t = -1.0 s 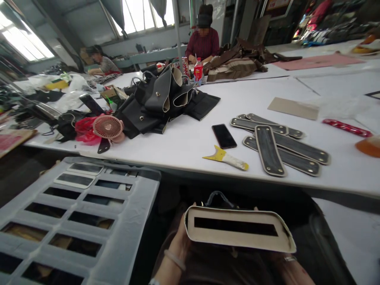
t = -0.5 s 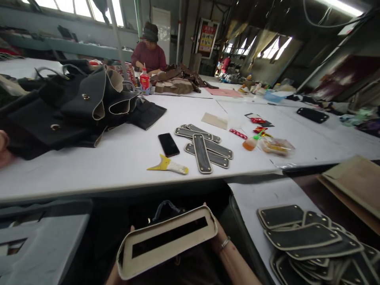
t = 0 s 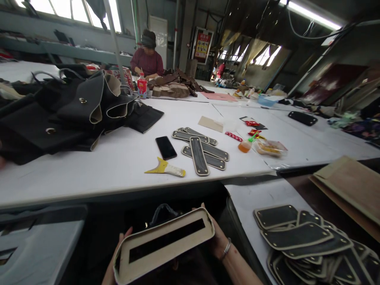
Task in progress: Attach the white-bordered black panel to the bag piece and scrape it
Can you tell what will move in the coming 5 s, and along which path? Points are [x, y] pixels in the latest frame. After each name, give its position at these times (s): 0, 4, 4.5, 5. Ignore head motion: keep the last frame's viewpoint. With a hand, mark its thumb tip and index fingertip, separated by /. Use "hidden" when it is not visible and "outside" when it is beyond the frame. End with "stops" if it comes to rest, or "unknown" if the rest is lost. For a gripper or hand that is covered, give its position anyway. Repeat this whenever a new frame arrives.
black bag piece with beige slotted base: [166, 244] hidden outside outside

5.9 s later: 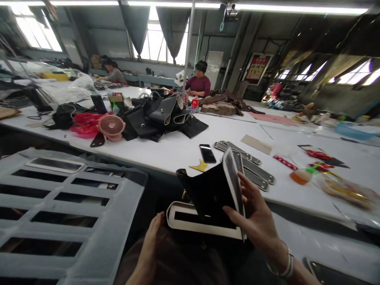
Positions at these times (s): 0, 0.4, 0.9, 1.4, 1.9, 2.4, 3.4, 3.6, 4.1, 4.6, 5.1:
black bag piece with beige slotted base: [202, 224] [200, 224] [196, 226] [199, 226] [203, 234] [201, 236] [201, 237] [200, 236] [199, 239] [197, 244] [196, 245]
white-bordered black panel: [235, 190] [225, 188] [208, 202] [208, 194] [208, 215] [208, 219] [206, 216] [206, 214] [206, 216] [210, 219] [211, 218]
left hand: [159, 214]/[164, 212] [166, 210]/[174, 208] [168, 212]/[172, 210] [168, 211]/[174, 210] [169, 210]/[178, 209] [170, 210]/[182, 210] [167, 210]/[177, 209] stops
right hand: [227, 205]/[240, 175] [222, 205]/[231, 177] [220, 217]/[213, 192] [215, 210]/[211, 185] [216, 231]/[200, 202] [209, 240]/[197, 213] [206, 227]/[194, 213] [204, 225]/[192, 213] [202, 225]/[190, 218] [192, 223]/[184, 211] [185, 223]/[180, 209]

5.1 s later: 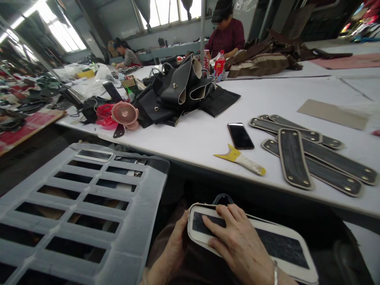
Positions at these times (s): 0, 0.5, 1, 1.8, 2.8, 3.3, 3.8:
black bag piece with beige slotted base: [226, 264] [225, 263] [228, 263] [238, 253] [239, 261] [239, 258] [256, 240]
white-bordered black panel: [249, 240] [251, 240] [252, 239] [252, 240] [248, 241] [238, 236] [251, 230]
left hand: [186, 211]/[198, 207] [190, 211]/[199, 208] [190, 213]/[199, 207] [196, 212]/[200, 204] [188, 212]/[196, 201] [191, 211]/[189, 192] outside
right hand: [210, 235]/[202, 218] [210, 237]/[203, 218] [207, 238]/[204, 218] [207, 239]/[206, 217] [217, 238]/[205, 223] [266, 232]/[257, 226] unknown

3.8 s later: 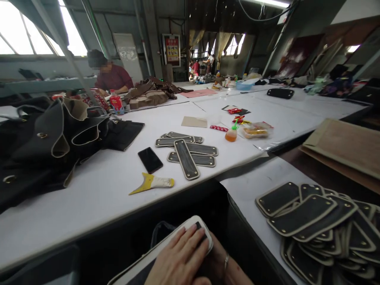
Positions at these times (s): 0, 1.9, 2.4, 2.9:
white-bordered black panel: [163, 260] [168, 261] [169, 254] [163, 261]
left hand: outside/[213, 243] [216, 277]/[212, 237] [218, 269]/[214, 234] [210, 271]/[213, 238]

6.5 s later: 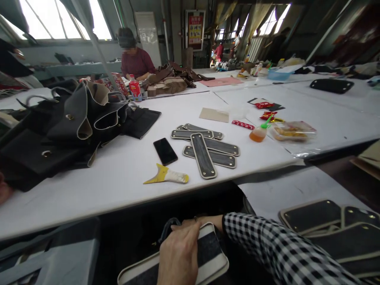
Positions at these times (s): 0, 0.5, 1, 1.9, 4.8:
black bag piece with beige slotted base: [173, 268] [176, 270] [177, 277] outside [173, 283]
white-bordered black panel: [173, 260] [175, 262] [176, 270] [174, 278] outside
left hand: [190, 238]/[202, 226] [193, 243]/[204, 228] [196, 238]/[205, 230] [193, 244]/[202, 246] [166, 228]/[166, 235]

